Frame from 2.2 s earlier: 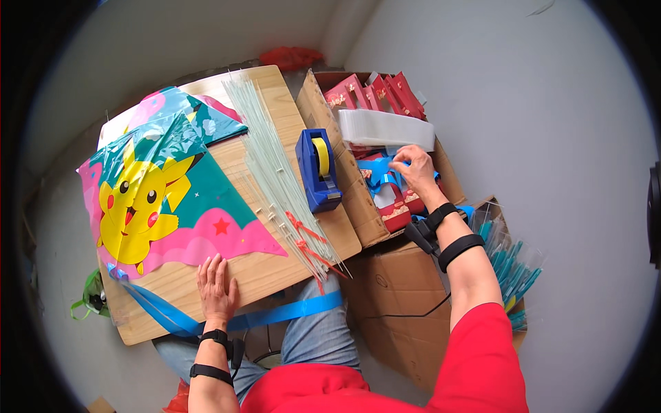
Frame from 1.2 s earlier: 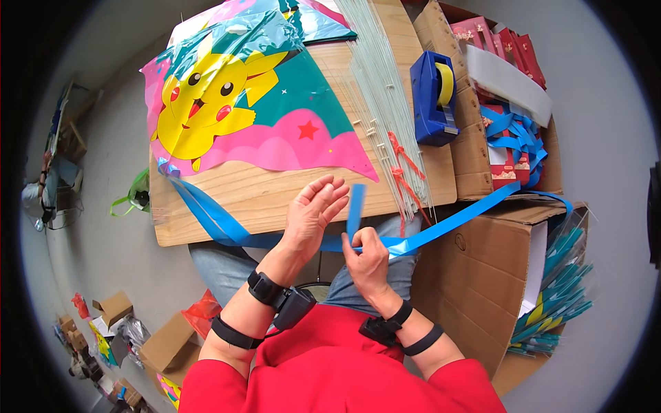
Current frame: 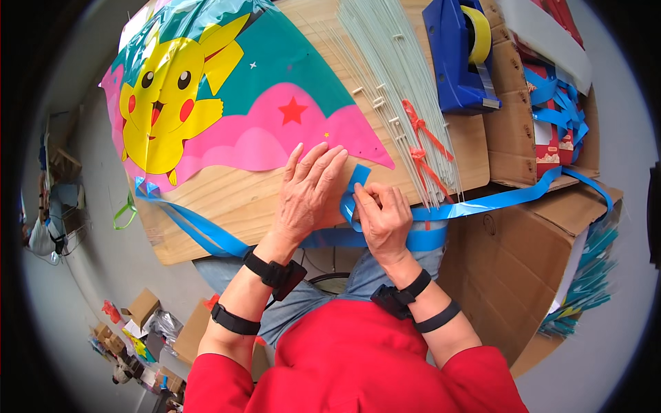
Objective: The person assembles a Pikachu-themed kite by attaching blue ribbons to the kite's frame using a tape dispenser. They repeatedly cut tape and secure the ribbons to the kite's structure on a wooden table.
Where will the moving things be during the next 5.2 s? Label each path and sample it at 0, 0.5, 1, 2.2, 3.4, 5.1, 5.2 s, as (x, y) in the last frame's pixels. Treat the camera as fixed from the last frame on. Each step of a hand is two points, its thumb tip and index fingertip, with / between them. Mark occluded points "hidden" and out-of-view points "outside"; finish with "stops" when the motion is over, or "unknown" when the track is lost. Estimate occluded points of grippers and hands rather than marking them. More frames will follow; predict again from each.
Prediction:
blue ribbon: (454, 211) (463, 206) (455, 208) (447, 208) (448, 207) (375, 242) (375, 242)
left hand: (330, 185)/(343, 155) (324, 184)/(340, 157) (339, 194)/(355, 167) (337, 192)/(359, 165) (340, 195)/(360, 168) (338, 179)/(355, 163) (338, 179)/(355, 162)
right hand: (359, 198)/(359, 184) (367, 183)/(364, 165) (366, 181)/(367, 163) (371, 178)/(369, 159) (372, 180)/(367, 156) (493, 85)/(490, 90) (490, 86)/(488, 92)

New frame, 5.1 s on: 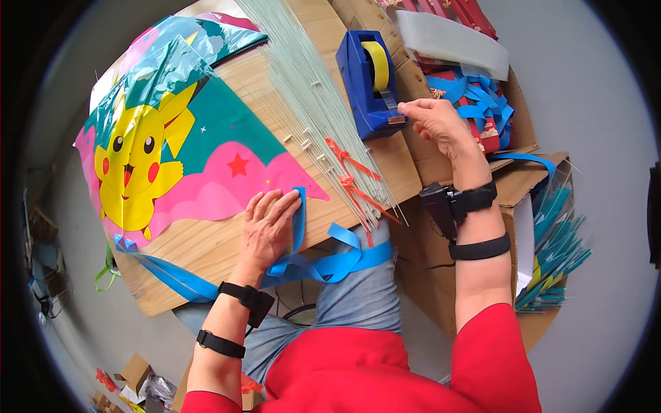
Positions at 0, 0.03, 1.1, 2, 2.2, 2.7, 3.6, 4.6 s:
blue ribbon: (328, 266) (329, 266) (335, 267) (322, 274) (315, 274) (305, 271) stops
piece of clear tape: (390, 102) (390, 102) hidden (395, 132) (329, 186) (306, 177) stops
right hand: (403, 103)/(403, 108) (401, 105)/(401, 110) (415, 139)/(409, 140) (403, 131)/(403, 130) (339, 174)/(336, 174) (311, 180)/(311, 181) stops

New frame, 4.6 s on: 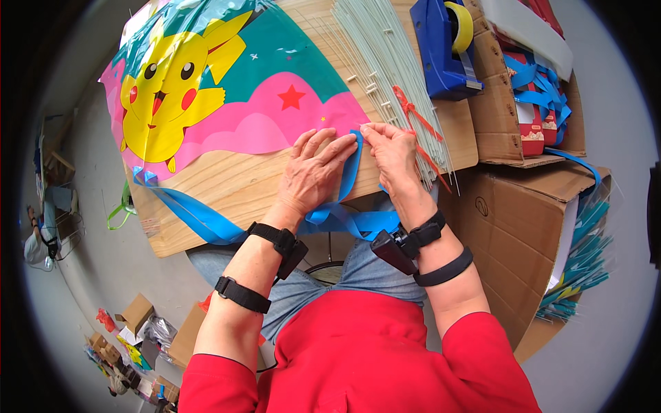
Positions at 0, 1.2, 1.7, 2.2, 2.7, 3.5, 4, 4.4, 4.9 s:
Pikachu kite sheet: (203, 89) (203, 89) (203, 89) (203, 89) (193, 81) (275, 53) (276, 51) (280, 47) (262, 60)
blue ribbon: (356, 224) (342, 220) (347, 250) (347, 250) (312, 209) (386, 133) (415, 105) stops
left hand: (339, 164)/(356, 144) (340, 164)/(357, 146) (341, 171)/(360, 144) (237, 214)/(202, 196) (198, 225)/(190, 209) (323, 199)/(311, 151) (296, 190)/(285, 155) (214, 215)/(195, 192) (234, 232)/(221, 208)
right hand: (362, 126)/(362, 129) (362, 116)/(382, 117) (377, 150)/(368, 122) (316, 161)/(320, 121) (258, 142)/(256, 123) outside (278, 143)/(280, 108) (308, 138)/(302, 120) (525, 92)/(527, 96)

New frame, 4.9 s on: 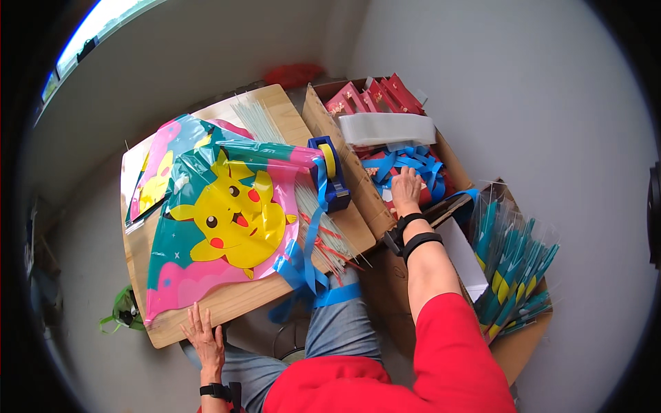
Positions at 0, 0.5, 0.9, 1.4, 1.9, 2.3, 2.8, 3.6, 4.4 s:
Pikachu kite sheet: (222, 206) (222, 206) (222, 206) (222, 206) (222, 206) (222, 206) (222, 206) (226, 214) (268, 195)
blue ribbon: (408, 163) (408, 163) (403, 163) (405, 161) (380, 161) (277, 305) (257, 338) (258, 302) (284, 297)
left hand: (217, 330)/(207, 310) (229, 344)/(219, 322) (240, 344)/(230, 322) (241, 340)/(233, 317) (268, 316)/(273, 301) (229, 324)/(245, 314) (198, 330)/(204, 324) (170, 330)/(160, 305) (225, 318)/(196, 292)
right hand: (397, 176)/(402, 177) (398, 174)/(400, 175) (397, 175)/(397, 179) (420, 161)/(420, 162) (376, 156)/(389, 160) (236, 326)/(230, 319) (227, 359)/(229, 342) (250, 263)/(248, 258) (272, 244)/(269, 241)

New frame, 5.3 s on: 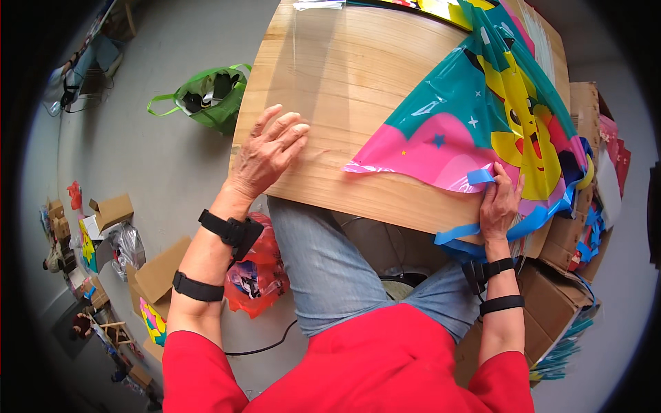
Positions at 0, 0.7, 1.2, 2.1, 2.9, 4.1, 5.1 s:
Pikachu kite sheet: (496, 119) (474, 128) (458, 127) (496, 123) (528, 131) (499, 106) (502, 109)
blue ribbon: (553, 210) (553, 210) (547, 215) (537, 225) hidden (541, 206) (541, 206)
blue ribbon: (449, 237) (426, 237) (442, 233) (502, 216) (560, 209) (440, 204) (444, 231)
left hand: (291, 143)/(299, 135) (356, 220)/(363, 194) (348, 127)/(332, 101) (388, 119)/(401, 94) (486, 119)/(470, 106) (378, 199)/(382, 161) (439, 248)/(418, 199)
right hand: (493, 180)/(495, 178) (448, 216)/(439, 216) (509, 188)/(502, 185) (585, 179)/(589, 174) (609, 193)/(608, 190) (477, 150)/(469, 142) (425, 210)/(435, 226)

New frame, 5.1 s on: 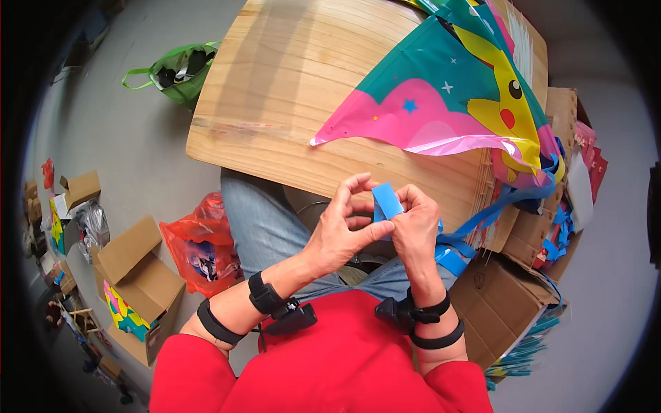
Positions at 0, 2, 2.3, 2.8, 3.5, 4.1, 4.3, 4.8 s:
blue ribbon: (398, 212) (351, 203) stops
left hand: (391, 227)/(373, 178) (334, 170)/(337, 160) (336, 166)/(335, 162) (332, 169)/(331, 166) (333, 168)/(344, 144) (333, 169)/(343, 145) (328, 167)/(342, 144) (326, 168)/(342, 143)
right hand: (378, 189)/(389, 207) (351, 145)/(356, 147) (357, 146)/(365, 143) (359, 165)/(350, 141) (359, 160)/(350, 138) stops

